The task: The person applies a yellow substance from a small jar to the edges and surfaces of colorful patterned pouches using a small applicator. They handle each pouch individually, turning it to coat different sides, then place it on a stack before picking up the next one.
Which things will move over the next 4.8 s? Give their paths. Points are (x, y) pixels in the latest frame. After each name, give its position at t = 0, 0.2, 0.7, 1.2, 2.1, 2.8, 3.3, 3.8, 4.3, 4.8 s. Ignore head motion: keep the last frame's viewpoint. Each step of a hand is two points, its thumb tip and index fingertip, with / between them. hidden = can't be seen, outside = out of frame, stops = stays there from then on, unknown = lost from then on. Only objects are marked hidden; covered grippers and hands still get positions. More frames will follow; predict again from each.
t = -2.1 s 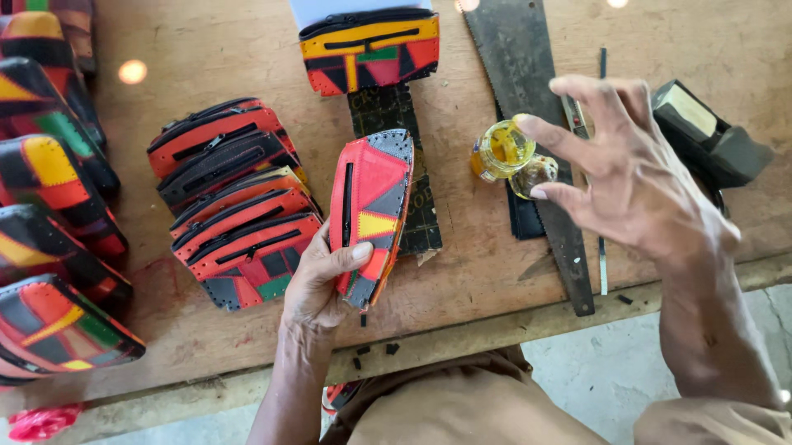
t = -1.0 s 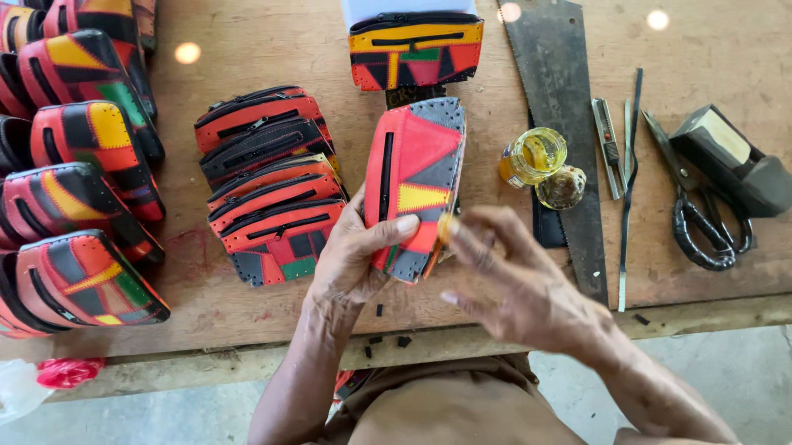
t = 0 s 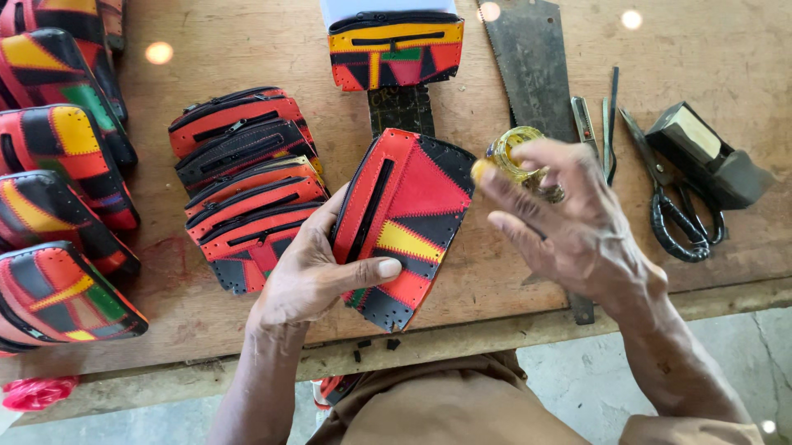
red patchwork zip pouch with yellow wedge: (402, 226) (398, 222) (391, 214) (385, 206) (376, 192) (364, 182) (349, 248) (389, 255) (387, 264) (381, 263)
left hand: (398, 269)/(387, 175) (394, 264)/(381, 175) (391, 255)/(376, 172) (389, 246)/(367, 165) (385, 229)/(356, 153) (365, 211)/(340, 152) (329, 229)/(332, 212) (390, 295)/(392, 243) (393, 303)/(391, 255) (392, 298)/(384, 255)
right hand: (489, 229)/(480, 183) (481, 262)/(461, 231) (475, 257)/(462, 193) (461, 267)/(435, 227) (467, 263)/(421, 247) (487, 277)/(468, 241) (520, 207)/(523, 161) (568, 201)/(599, 149) (476, 308)/(470, 184) (490, 312)/(474, 202)

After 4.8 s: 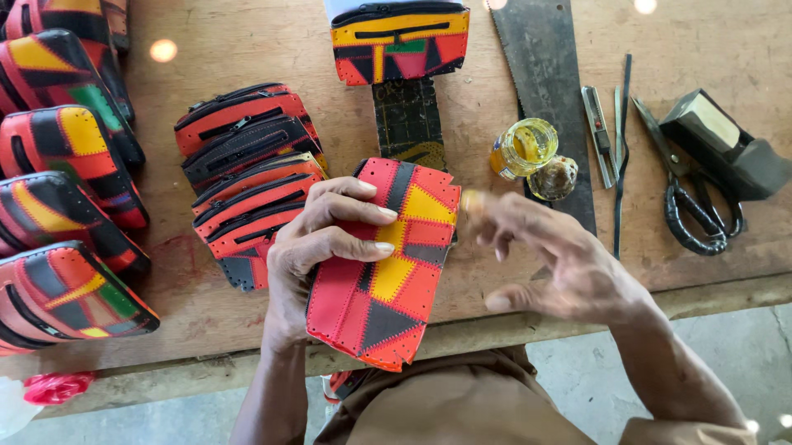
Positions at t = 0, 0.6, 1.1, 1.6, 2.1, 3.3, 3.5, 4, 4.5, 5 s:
red patchwork zip pouch with yellow wedge: (384, 262) (379, 252) (375, 233) (372, 208) (364, 202) (383, 173) (383, 170) (399, 173) (394, 163) (400, 167)
left hand: (395, 298)/(387, 255) (389, 286)/(381, 245) (379, 269)/(376, 224) (383, 239)/(374, 200) (380, 233)/(368, 194) (381, 194)/(389, 171) (383, 188)/(391, 166) (401, 189)/(410, 158) (415, 187)/(410, 152) (406, 177)/(415, 150)
right hand: (496, 312)/(480, 200) (481, 344)/(447, 259) (466, 341)/(430, 271) (460, 297)/(439, 256) (472, 303)/(420, 273) (566, 201)/(574, 154) (642, 155)/(728, 82) (468, 263)/(481, 149) (472, 212)/(520, 114) (480, 225)/(475, 164)

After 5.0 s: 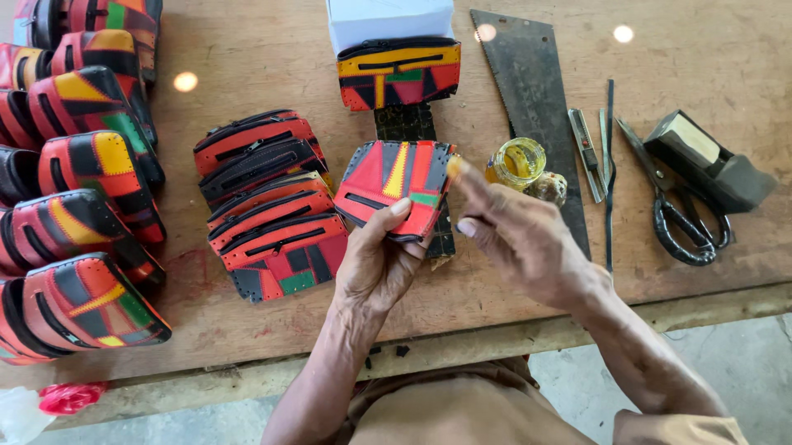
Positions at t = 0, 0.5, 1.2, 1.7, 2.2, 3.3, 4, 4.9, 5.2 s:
red patchwork zip pouch with yellow wedge: (394, 189) (390, 182) (387, 192) (382, 201) (381, 206) (361, 203) (357, 194) (352, 192) (347, 191)
left hand: (399, 198)/(407, 174) (397, 193)/(403, 170) (391, 202)/(396, 177) (392, 231)/(389, 199) (397, 240)/(390, 205) (390, 236)/(372, 203) (389, 228)/(370, 202) (386, 226)/(367, 199) (383, 227)/(365, 201)
right hand: (469, 240)/(459, 184) (472, 242)/(449, 199) (489, 242)/(430, 231) (453, 279)/(460, 190) (471, 268)/(471, 213) (486, 252)/(456, 226) (482, 250)/(440, 221) (464, 277)/(423, 238) (480, 276)/(443, 232)

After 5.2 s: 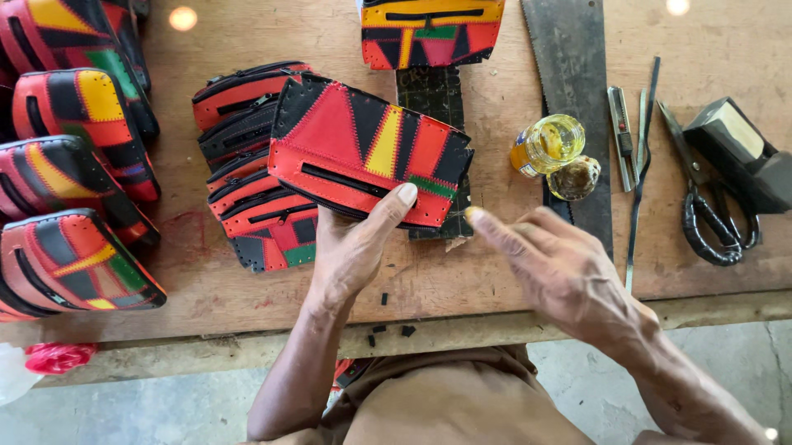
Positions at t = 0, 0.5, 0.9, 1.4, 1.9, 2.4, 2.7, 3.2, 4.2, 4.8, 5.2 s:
red patchwork zip pouch with yellow wedge: (369, 151) (351, 163) (370, 197) (341, 233) (337, 237) (340, 240) (333, 231) (317, 224) (304, 232) (488, 22) (462, 22)
left hand: (406, 194)/(388, 164) (395, 192)/(369, 158) (330, 183)/(376, 152) (348, 165)/(359, 192) (354, 165)/(357, 197) (357, 163)/(359, 200) (347, 145)/(352, 189) (332, 139)/(336, 180) (309, 146)/(324, 181) outside outside
right hand: (509, 257)/(478, 206) (518, 290)/(497, 243) (592, 197)/(590, 161) (613, 157)/(623, 142) (469, 308)/(449, 227) (466, 309)/(444, 224) (463, 304)/(446, 242) (464, 289)/(438, 256) (457, 242)/(467, 175) (461, 305)/(435, 268) (469, 301)/(443, 262)

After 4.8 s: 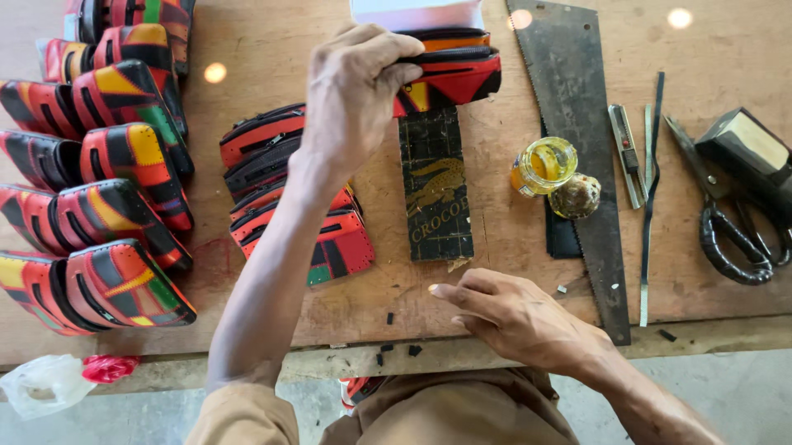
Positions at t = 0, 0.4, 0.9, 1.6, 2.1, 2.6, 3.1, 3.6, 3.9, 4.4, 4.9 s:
red patchwork zip pouch with green patch: (314, 248) (314, 248) (314, 248) (314, 248) (337, 269) (392, 247) (350, 249) (386, 250) (403, 227) (409, 223) (418, 232)
left hand: (423, 52)/(432, 31) (424, 58)/(430, 35) (414, 62)/(417, 32) (339, 231)/(334, 198) (346, 252)/(322, 224) (387, 220)/(382, 198) (291, 198)/(387, 174) (372, 223)/(417, 208) (388, 233)/(393, 199) (410, 224)/(419, 181) (416, 244)/(424, 192)
right hand: (460, 325)/(433, 290) (469, 322)/(442, 284) (470, 319)/(441, 284) (471, 299)/(442, 271) (465, 280)/(474, 206) (551, 236)/(566, 174) (537, 212)/(543, 167) (561, 206)/(556, 160) (570, 217)/(569, 173) (513, 283)/(521, 208) (452, 288)/(450, 194)

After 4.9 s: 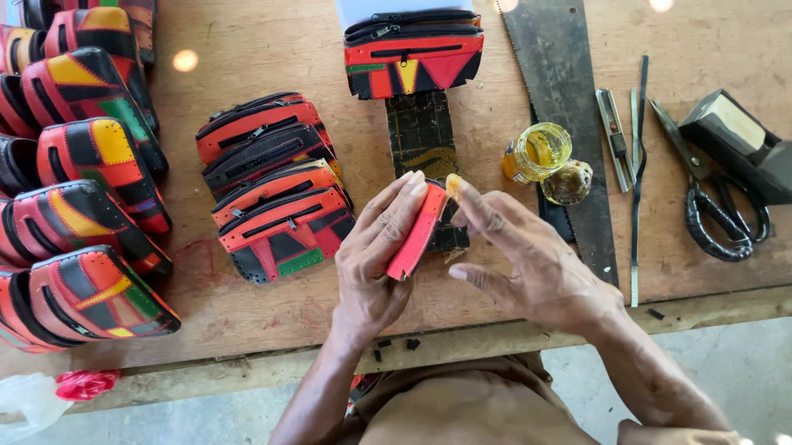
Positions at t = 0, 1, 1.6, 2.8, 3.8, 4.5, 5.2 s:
red patchwork zip pouch with green patch: (417, 230) (396, 213) (390, 218) (370, 219) (372, 211) (371, 212) (363, 203)
left hand: (411, 240)/(421, 186) (395, 220)/(390, 176) (393, 225)/(388, 174) (402, 237)/(409, 193) (412, 235)/(426, 193) (412, 236)/(424, 191) (404, 220)/(422, 177)
right hand: (451, 285)/(450, 188) (444, 261)/(418, 224) (440, 280)/(392, 250) (463, 244)/(450, 190) (500, 229)/(465, 206) (474, 236)/(447, 207) (488, 234)/(452, 196)

